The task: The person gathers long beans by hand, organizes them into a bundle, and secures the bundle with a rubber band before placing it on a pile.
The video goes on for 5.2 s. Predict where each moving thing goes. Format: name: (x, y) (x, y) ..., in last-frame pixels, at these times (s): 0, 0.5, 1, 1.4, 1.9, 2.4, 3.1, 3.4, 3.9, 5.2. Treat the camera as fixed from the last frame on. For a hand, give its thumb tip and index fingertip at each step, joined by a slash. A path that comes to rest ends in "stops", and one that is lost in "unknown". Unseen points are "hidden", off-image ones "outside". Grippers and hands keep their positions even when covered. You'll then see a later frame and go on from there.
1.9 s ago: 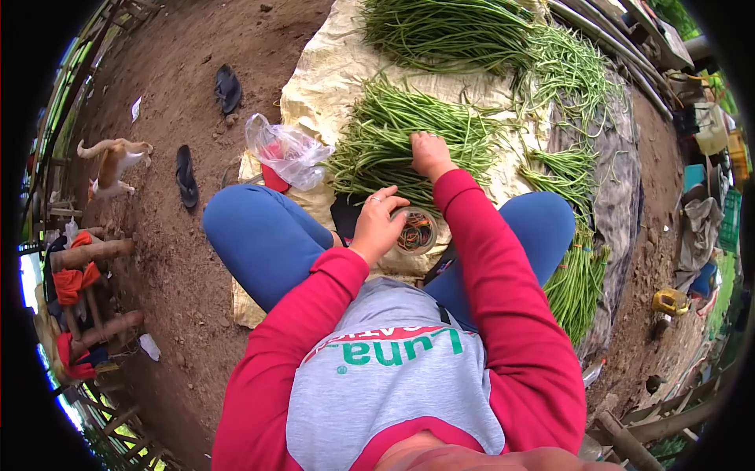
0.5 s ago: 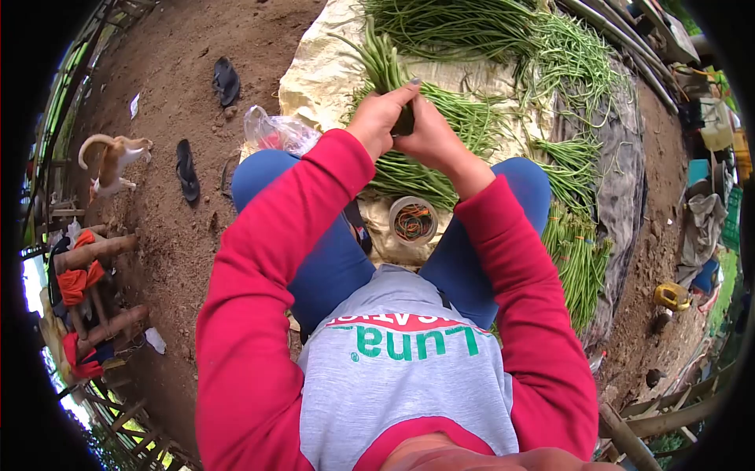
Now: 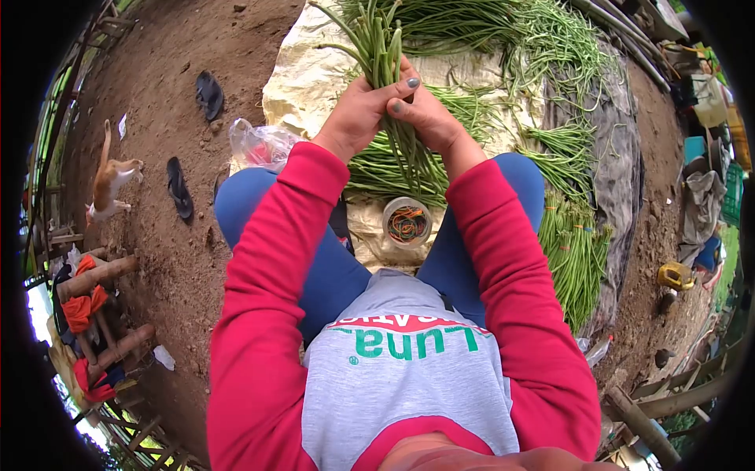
bundle of long green beans: (390, 94) (392, 106) (446, 101) (476, 93) (477, 99) (424, 116) (415, 111) (408, 117) (419, 120) (417, 124)
left hand: (407, 79)/(406, 76) (394, 65)/(407, 73) (291, 54)/(291, 52) (345, 75)/(346, 70) (345, 51)/(338, 47) (400, 163)/(403, 144) (328, 54)/(339, 56) (357, 62)/(369, 71) (357, 68)/(372, 70) (388, 71)/(383, 67)
right hand: (389, 105)/(384, 65) (380, 115)/(375, 104) (438, 86)/(433, 87) (469, 85)/(464, 89) (465, 89)/(464, 91) (419, 86)/(411, 90) (398, 100)/(398, 99) (395, 95)/(391, 98) (411, 93)/(405, 92) (398, 112)/(402, 103)

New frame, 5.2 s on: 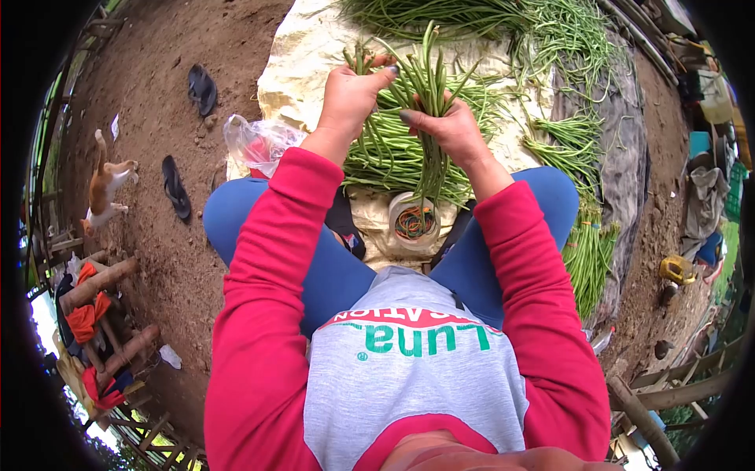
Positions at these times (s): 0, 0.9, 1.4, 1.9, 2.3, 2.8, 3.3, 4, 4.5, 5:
bundle of long green beans: (429, 124) (434, 121) (429, 129) (414, 130) (410, 124) (401, 128) (374, 119) (387, 127) (375, 120) (384, 116)
left hand: (397, 66)/(390, 59) (392, 69)/(398, 75) (425, 106)/(427, 110) (373, 52)/(393, 65) (378, 67)/(389, 79) (397, 80)/(405, 90) (346, 62)/(351, 66) (398, 76)/(407, 78) (409, 92)/(409, 92) (392, 75)/(406, 80)
right hand: (408, 110)/(411, 99) (417, 101)/(419, 98) (428, 92)/(423, 90) (418, 96)/(411, 108) (426, 90)/(416, 98) (420, 98)/(410, 96) (435, 87)/(419, 94) (416, 104)/(405, 110) (406, 115)/(396, 119) (464, 72)/(440, 78)

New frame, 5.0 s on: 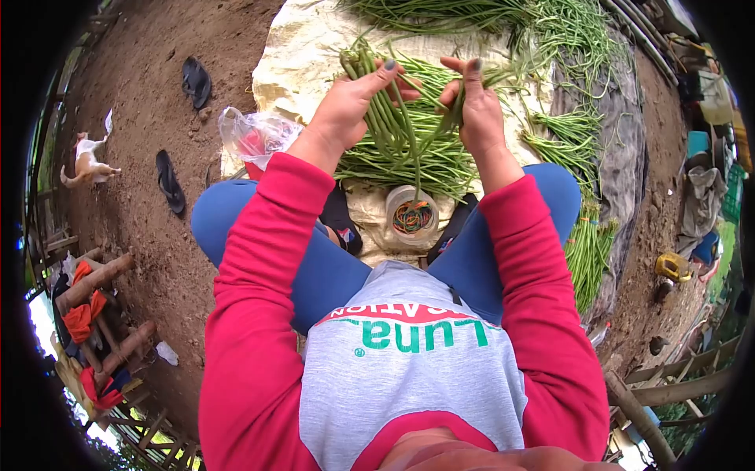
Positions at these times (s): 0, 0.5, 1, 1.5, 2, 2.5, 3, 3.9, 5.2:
bundle of long green beans: (383, 108) (395, 112) (376, 108) (387, 121) (230, 102) (194, 120) (195, 124) (321, 101) (375, 150)
left hand: (393, 66)/(407, 72) (401, 70)/(415, 74) (388, 63)/(400, 66) (408, 85)/(422, 95) (159, 68)/(182, 60) (126, 94)/(145, 87) (153, 80)/(168, 82) (318, 49)/(333, 42) (416, 116)/(421, 101)
right hand: (467, 65)/(442, 70) (450, 71)/(429, 83) (410, 106)/(408, 103) (405, 113)/(402, 135) (445, 226)/(438, 226) (483, 196)/(486, 196) (375, 76)/(390, 84) (384, 85)/(370, 85) (334, 64)/(338, 26)

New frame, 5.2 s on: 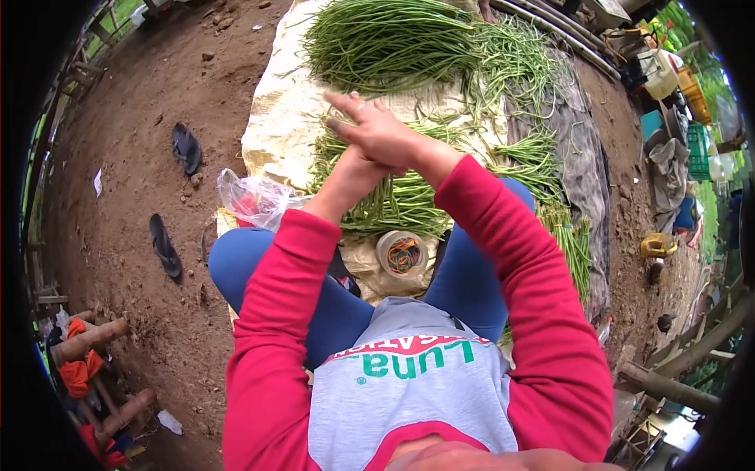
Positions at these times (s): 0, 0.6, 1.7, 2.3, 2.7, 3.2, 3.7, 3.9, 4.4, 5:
bundle of long green beans: (372, 188) (365, 165) (332, 150) (367, 209) (382, 209) (350, 169) (354, 202) (341, 186) (345, 188) (369, 174)
red rubber band: hidden hidden hidden (371, 200) (372, 174) (373, 146) (374, 124) (371, 134) (366, 152) (374, 159)
left hand: (399, 158)/(401, 146) (388, 154)/(396, 142) (364, 137)/(359, 151) (409, 187)/(406, 176) (395, 208)/(400, 179) (375, 139)/(371, 137) (396, 162)/(393, 181) (374, 143)/(370, 143) (362, 128)/(381, 148) (394, 155)/(392, 149)
right hand: (338, 119)/(332, 91) (354, 198)/(342, 187) (402, 264)/(399, 261) (389, 222)/(365, 150) (401, 217)/(385, 147) (445, 132)/(435, 116) (370, 139)/(385, 75) (349, 200)/(331, 157) (387, 132)/(392, 112) (399, 133)/(410, 116)

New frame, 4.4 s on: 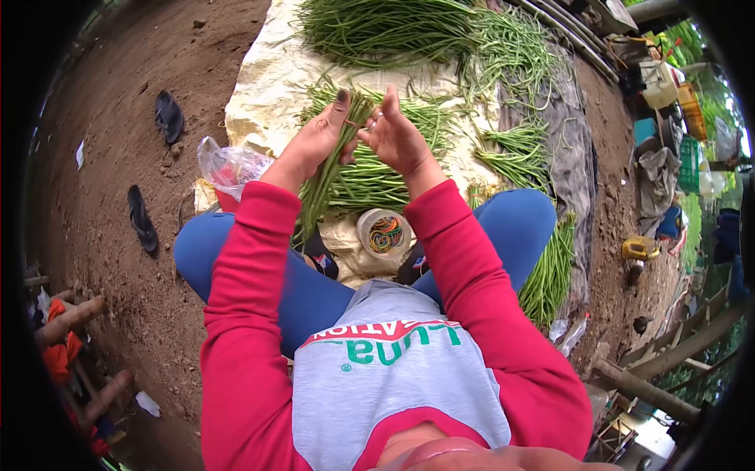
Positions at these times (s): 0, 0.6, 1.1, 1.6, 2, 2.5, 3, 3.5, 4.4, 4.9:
bundle of long green beans: (330, 159) (356, 146) (355, 164) (469, 121) hidden hidden hidden hidden hidden hidden
red rubber band: (355, 124) (363, 131) (445, 122) (551, 123) hidden hidden hidden hidden hidden hidden
bunch of long green beans: hidden hidden hidden hidden hidden hidden hidden (370, 154) (374, 139) (424, 85)
left hand: (353, 96)/(372, 119) (385, 127)/(383, 122) (387, 147)/(385, 148) (349, 105)/(354, 96) (253, 83)/(253, 72) (275, 89)/(268, 77) (271, 95)/(266, 82) (280, 101)/(274, 88) (375, 181)/(376, 158) (378, 185)/(371, 149)
right hand: (379, 103)/(386, 85) (391, 106)/(403, 91) (366, 132)/(356, 103) (573, 118)/(576, 105) (555, 111)/(564, 98) (433, 136)/(434, 137) (387, 155)/(389, 135) (371, 166)/(368, 149) (379, 147)/(381, 134) (420, 111)/(416, 102)

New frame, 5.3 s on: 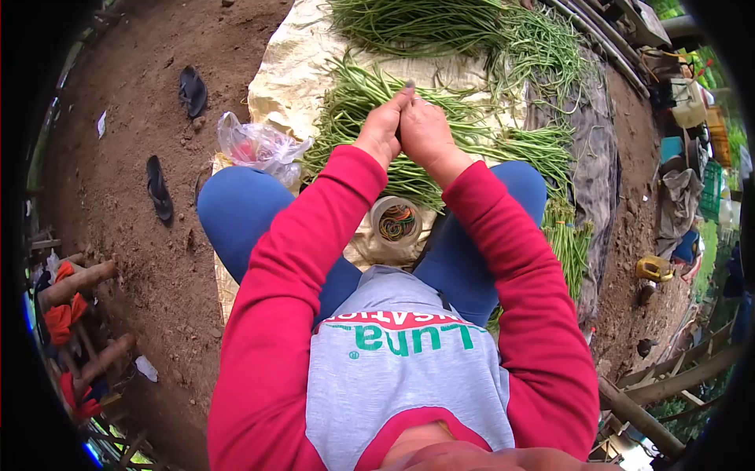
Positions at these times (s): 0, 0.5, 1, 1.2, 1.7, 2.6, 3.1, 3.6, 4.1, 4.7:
bunch of long green beans: (407, 132) (390, 110) (402, 95) (398, 95) (398, 90) (391, 100) (390, 100) stops
left hand: (408, 85)/(421, 95) (401, 129)/(407, 117) (385, 66)/(396, 60) (365, 49)/(381, 49) (356, 52)/(365, 51) (352, 49)/(356, 48) (368, 60)/(371, 70) (368, 51)/(363, 59) (361, 53)/(368, 62) (357, 48)/(362, 52)
right hand: (408, 120)/(408, 107) (383, 110)/(371, 87) (396, 66)/(392, 61) (390, 71)/(384, 62) (391, 70)/(384, 64) (381, 82)/(376, 76) (377, 85)/(375, 77) (370, 96)/(371, 92) (377, 90)/(374, 84) (372, 95)/(370, 91)

